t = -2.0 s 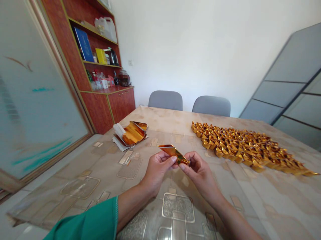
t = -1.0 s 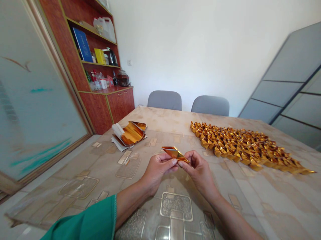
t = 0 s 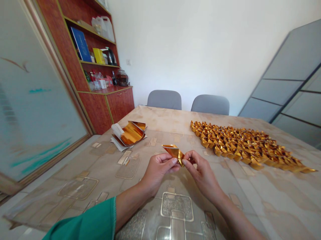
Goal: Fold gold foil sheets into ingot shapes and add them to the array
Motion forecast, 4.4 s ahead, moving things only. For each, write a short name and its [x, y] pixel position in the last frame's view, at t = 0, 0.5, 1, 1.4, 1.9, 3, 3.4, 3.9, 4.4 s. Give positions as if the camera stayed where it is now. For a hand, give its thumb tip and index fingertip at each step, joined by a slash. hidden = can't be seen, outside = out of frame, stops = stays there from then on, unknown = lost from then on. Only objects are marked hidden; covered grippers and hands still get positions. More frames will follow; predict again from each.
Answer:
folded gold foil sheet: [174, 153] [173, 153] [172, 152] [173, 153] [175, 152] [180, 160] [187, 174] [181, 174] [177, 157]
left hand: [179, 159]/[180, 159] [180, 160]/[178, 159] [177, 156]/[175, 156] [178, 158]/[177, 156] [175, 155]/[174, 156] [175, 161]/[179, 161] [182, 167]/[186, 167] [181, 164]/[181, 160] [178, 159]/[172, 156]
right hand: [184, 159]/[185, 165] [180, 162]/[182, 166] [182, 160]/[184, 163] [181, 161]/[184, 165] [182, 159]/[185, 166] [181, 166]/[180, 158] [182, 164]/[185, 165] [184, 162]/[181, 162] [180, 160]/[185, 166]

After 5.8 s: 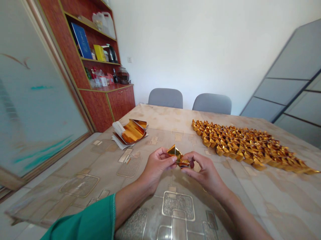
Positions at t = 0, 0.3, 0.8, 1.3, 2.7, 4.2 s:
right hand: [182, 169]/[182, 163] [181, 165]/[186, 168] [181, 166]/[186, 169] [183, 162]/[189, 167] [183, 160]/[186, 165] [183, 161]/[186, 165]

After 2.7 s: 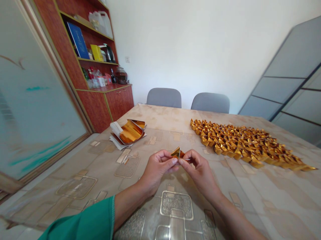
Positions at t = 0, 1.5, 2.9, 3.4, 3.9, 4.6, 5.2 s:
left hand: [179, 160]/[172, 159] [179, 160]/[172, 160] [179, 159]/[175, 156] [180, 160]/[175, 158] [177, 158]/[174, 156] [181, 161]/[178, 152] [178, 163]/[175, 151]

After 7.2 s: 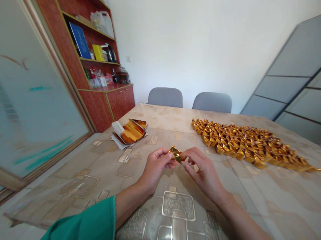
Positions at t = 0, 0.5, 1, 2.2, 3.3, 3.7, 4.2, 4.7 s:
right hand: [184, 163]/[179, 160] [186, 164]/[179, 161] [181, 167]/[180, 167] [187, 157]/[189, 162] [184, 161]/[186, 163] [184, 160]/[185, 163] [183, 159]/[184, 165] [179, 161]/[182, 166]

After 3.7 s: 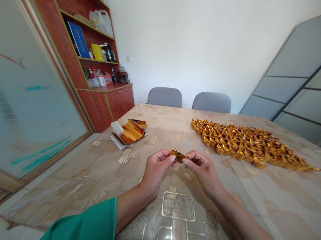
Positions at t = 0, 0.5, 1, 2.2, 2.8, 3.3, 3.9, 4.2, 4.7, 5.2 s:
folded gold foil sheet: [179, 156] [176, 156] [177, 156] [178, 157] [181, 157] [181, 155] [179, 155] [182, 161] [185, 166] [184, 166]
left hand: [177, 156]/[176, 155] [175, 155]/[174, 154] [176, 155]/[175, 153] [176, 156]/[172, 153] [176, 154]/[176, 154] [173, 151]/[173, 151] [178, 155]/[176, 156] [180, 159]/[177, 160] [182, 165]/[184, 166] [181, 164]/[184, 165]
right hand: [183, 160]/[185, 163] [182, 159]/[184, 165] [179, 161]/[182, 166] [177, 165]/[179, 168] [182, 159]/[185, 168] [184, 158]/[187, 166] [180, 159]/[184, 167] [194, 151]/[183, 162] [189, 160]/[186, 171] [187, 164]/[183, 171]

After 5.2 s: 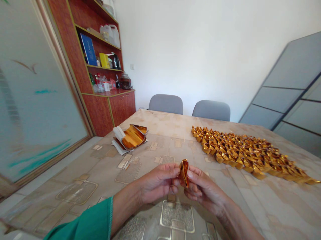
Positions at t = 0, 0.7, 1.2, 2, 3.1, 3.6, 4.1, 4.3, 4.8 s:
folded gold foil sheet: [184, 173] [185, 180] [183, 180] [183, 176] [180, 178] [182, 167] [179, 172] [183, 164] [181, 168]
left hand: [182, 171]/[184, 172] [184, 177]/[186, 178] [182, 176]/[183, 176] [181, 173]/[182, 167] [182, 181]/[182, 169] [178, 169]/[182, 160] [179, 177]/[181, 165] [175, 167]/[180, 155] [174, 162]/[176, 158]
right hand: [187, 171]/[183, 178] [188, 171]/[187, 172] [183, 173]/[183, 171] [186, 170]/[185, 179] [184, 171]/[184, 180] [189, 165]/[187, 171] [184, 170]/[185, 178] [191, 165]/[189, 172] [181, 177]/[179, 170]

